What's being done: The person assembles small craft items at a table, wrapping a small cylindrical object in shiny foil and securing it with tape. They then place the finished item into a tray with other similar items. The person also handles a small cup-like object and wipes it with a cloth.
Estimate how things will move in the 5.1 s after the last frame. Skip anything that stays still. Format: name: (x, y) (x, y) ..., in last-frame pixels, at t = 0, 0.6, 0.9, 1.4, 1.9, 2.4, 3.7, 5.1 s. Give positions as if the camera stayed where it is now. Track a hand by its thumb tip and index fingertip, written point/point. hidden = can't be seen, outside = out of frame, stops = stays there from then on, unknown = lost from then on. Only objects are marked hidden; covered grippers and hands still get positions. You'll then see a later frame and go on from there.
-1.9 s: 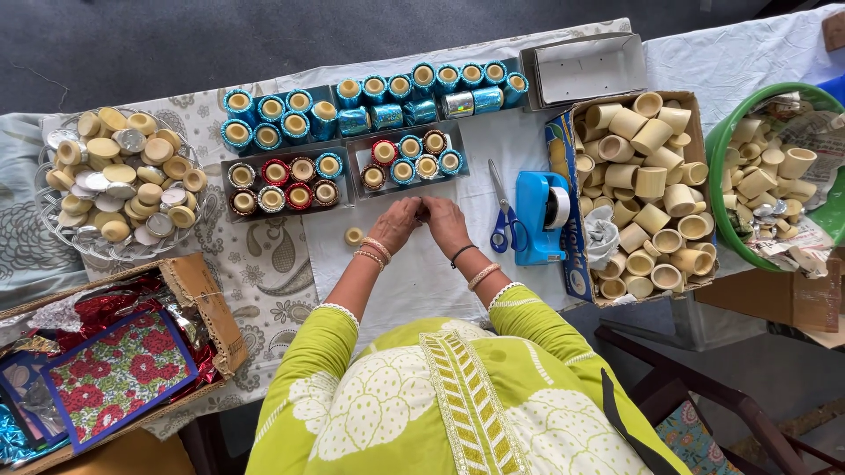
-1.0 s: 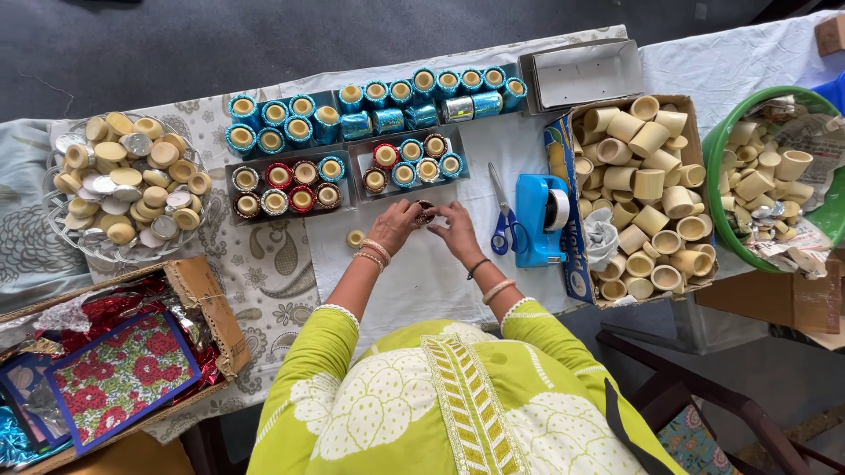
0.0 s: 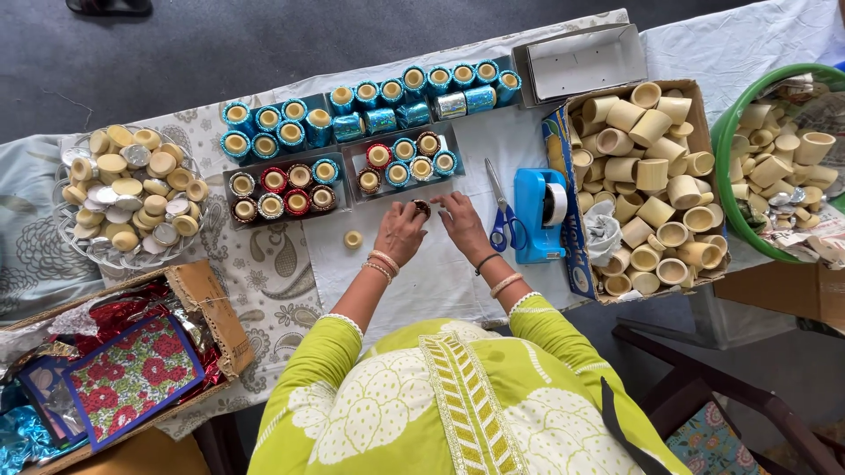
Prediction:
small round wooden lid: (353, 239) (353, 239) (353, 239) (353, 239) (353, 239) (353, 239) (397, 222) (417, 219)
left hand: (423, 234)/(425, 217) (416, 204)/(411, 203) (414, 207)/(412, 206) (415, 207)/(411, 205) (415, 208)/(409, 200) (413, 211)/(415, 210) (401, 232)/(389, 204) (418, 221)/(418, 209)
right hand: (442, 213)/(433, 199) (420, 206)/(423, 200) (423, 206)/(426, 204) (422, 207)/(424, 200) (439, 220)/(425, 209) (430, 221)/(426, 218) (414, 209)/(415, 197) (426, 219)/(428, 215)

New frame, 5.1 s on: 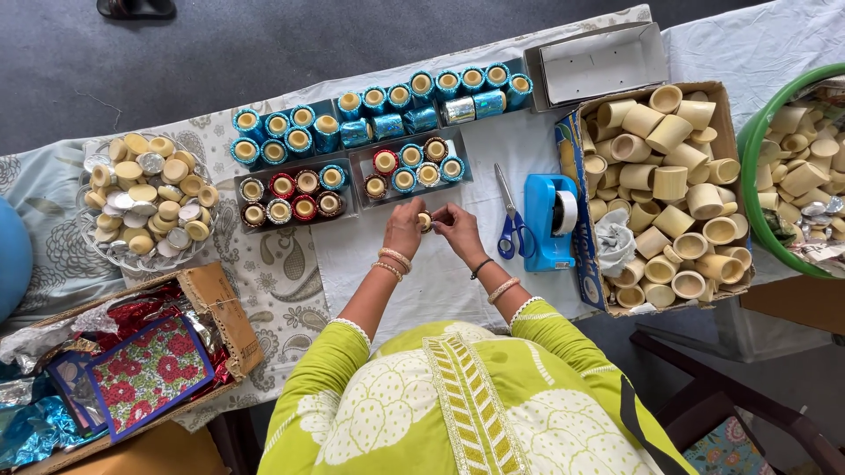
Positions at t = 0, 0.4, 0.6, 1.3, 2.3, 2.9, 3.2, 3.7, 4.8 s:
brown foil-wrapped cylinder: (424, 222) (424, 222) (425, 222) (423, 221) (463, 196) (477, 142) (497, 141) (484, 143) (484, 143)
small round wooden lid: (422, 220) (424, 221) (426, 222) (423, 220) (465, 194) (479, 140) (497, 140) hidden (493, 141)
left hand: (423, 222)/(424, 210) (420, 219)/(420, 215) (420, 222)/(422, 223) (391, 227)/(392, 216) (403, 237)/(407, 211) (406, 271)/(403, 243) stops
right hand: (433, 220)/(435, 216) (436, 214)/(434, 213) (435, 214)/(433, 214) (442, 221)/(442, 209) (453, 210)/(463, 184) (465, 153)/(480, 125) (484, 152)/(500, 128) (461, 158)/(473, 129) (409, 187)/(404, 156)

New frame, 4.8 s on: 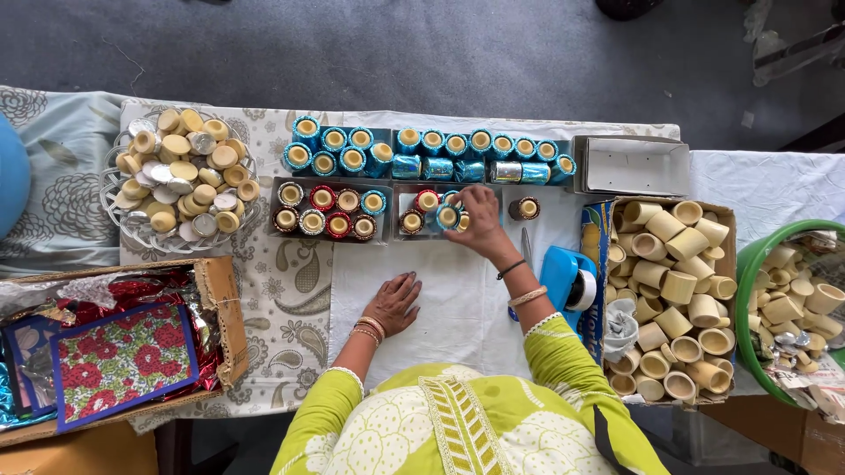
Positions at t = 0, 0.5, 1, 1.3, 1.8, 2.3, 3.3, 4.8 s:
blue foil-wrapped cylinder: (462, 220) (412, 188) (420, 188) (465, 222) hidden hidden hidden (476, 228)
left hand: (415, 309)/(418, 282) (417, 308)/(419, 283) (416, 308)/(420, 283) (416, 308)/(420, 283) (417, 307)/(420, 282) (416, 305)/(419, 280) (416, 304)/(419, 279) (447, 238)/(441, 207)
right hand: (447, 231)/(453, 202) (407, 204)/(416, 176) (420, 201)/(432, 175) (448, 233)/(460, 206) (435, 239)/(447, 213) (437, 238)/(441, 211) (434, 233)/(431, 214) (524, 250)/(529, 235)

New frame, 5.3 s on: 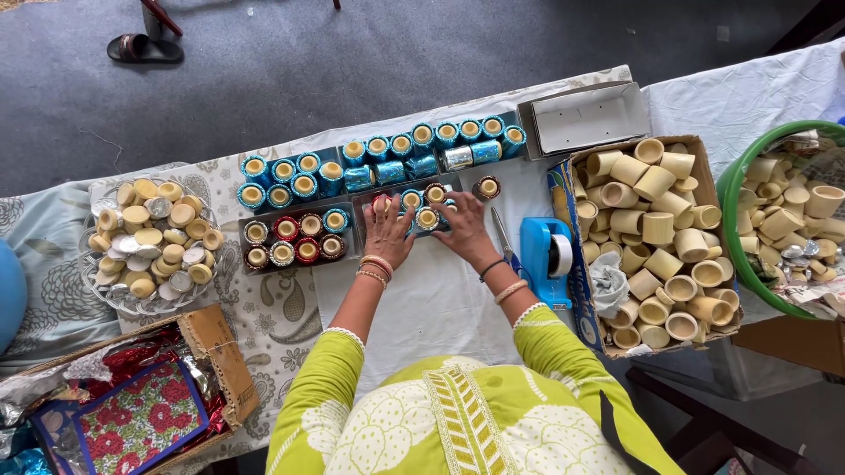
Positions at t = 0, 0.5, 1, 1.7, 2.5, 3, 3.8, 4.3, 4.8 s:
brown foil-wrapped cylinder: (486, 189) (486, 189) (483, 193) (459, 190) (456, 193) (484, 185) (484, 182) (463, 178) (369, 199)
small round wooden lid: (488, 187) (488, 187) (484, 191) (459, 189) (456, 191) (484, 182) (483, 180) (463, 177) (367, 198)
left hand: (413, 237)/(411, 207) (411, 241)/(411, 209) (437, 231)/(444, 196) (447, 245)/(455, 214) (408, 325)/(413, 307) (401, 335)/(400, 308) stops
right hand: (434, 236)/(431, 207) (417, 241)/(427, 206) (482, 204)/(478, 170) (457, 202)/(450, 174) (454, 211)/(463, 170) (470, 195)/(485, 172) (467, 190)/(486, 173) (447, 185)/(468, 164) (362, 215)/(369, 184)

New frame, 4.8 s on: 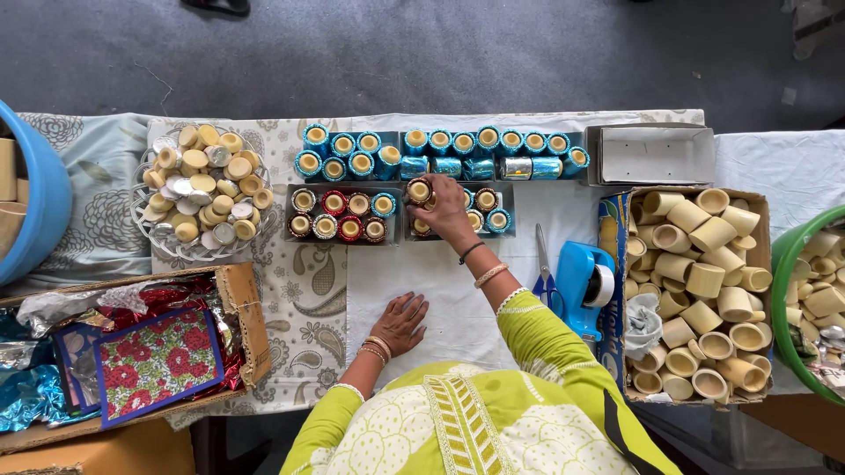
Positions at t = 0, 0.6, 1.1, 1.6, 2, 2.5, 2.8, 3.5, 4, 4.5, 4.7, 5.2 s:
brown foil-wrapped cylinder: (420, 193) (409, 192) (410, 193) (413, 197) (526, 200) (533, 203) stops
small round wooden lid: (419, 191) (408, 188) (409, 191) (409, 195) (526, 199) (533, 203) (533, 199) stops
plain wooden cup: (705, 278) (705, 278) (705, 278) (705, 278) (705, 278) (705, 278) (705, 278) (705, 278) (705, 278) (578, 284) (516, 293) (445, 284)
white wiping cloth: (642, 323) (642, 323) (642, 323) (642, 323) (642, 323) (642, 323) (642, 323) (642, 323) (642, 323) (642, 323) (642, 323) (640, 303)
left hand: (422, 328)/(426, 302) (422, 329)/(426, 302) (422, 329)/(426, 302) (422, 328)/(425, 303) (421, 329)/(424, 304) (422, 329)/(426, 303) (424, 330)/(428, 304) (425, 326)/(430, 301) (435, 311)/(438, 300) (525, 321)/(533, 282) (523, 318)/(532, 283) (455, 299)/(451, 273)
right hand: (410, 208)/(424, 177) (401, 207)/(412, 184) (400, 212)/(412, 179) (405, 213)/(415, 188) (512, 210)/(537, 183) (526, 214)/(541, 186) (523, 210)/(542, 184) (572, 257)/(588, 238) (696, 294)/(737, 283) (579, 286)/(591, 279) (522, 302)/(533, 287) (627, 309)/(641, 296)

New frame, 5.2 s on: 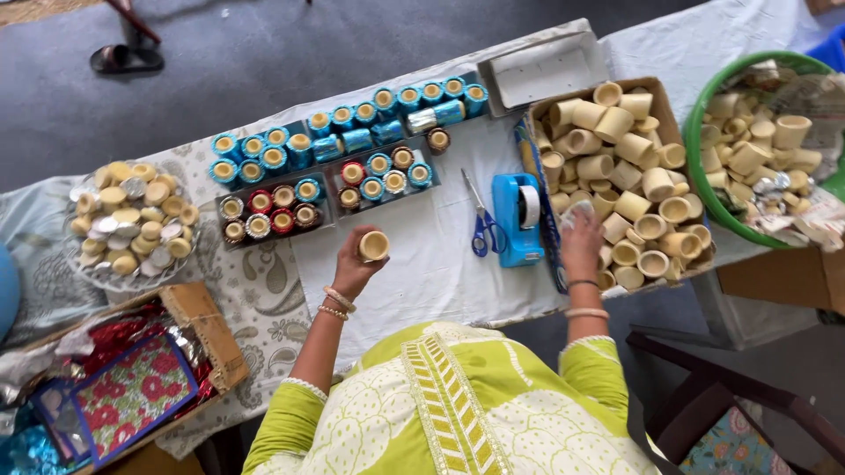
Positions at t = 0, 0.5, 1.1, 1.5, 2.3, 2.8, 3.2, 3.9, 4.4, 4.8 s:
plain wooden cup: (374, 245) (398, 253) (388, 268) (395, 246) (387, 247) stops
white wiping cloth: (576, 216) (484, 224) (411, 261) (413, 226) (547, 223) (557, 233) (557, 233) (584, 224) (585, 232) (568, 230)
plain wooden cup: hidden hidden hidden hidden hidden hidden (574, 188) (594, 190) (621, 199) (567, 200)
left hand: (389, 257)/(376, 234) (414, 269)/(401, 241) (395, 272)/(389, 251) (409, 254)/(392, 238) (366, 294)/(359, 283) unknown
right hand: (565, 226)/(574, 210) (466, 235)/(458, 211) (410, 264)/(398, 260) (412, 241)/(402, 235) (588, 189)/(595, 191) (552, 191)/(564, 162) (564, 187)/(586, 180) (620, 183)/(605, 178) (617, 193)/(630, 184) (575, 187)/(570, 178)

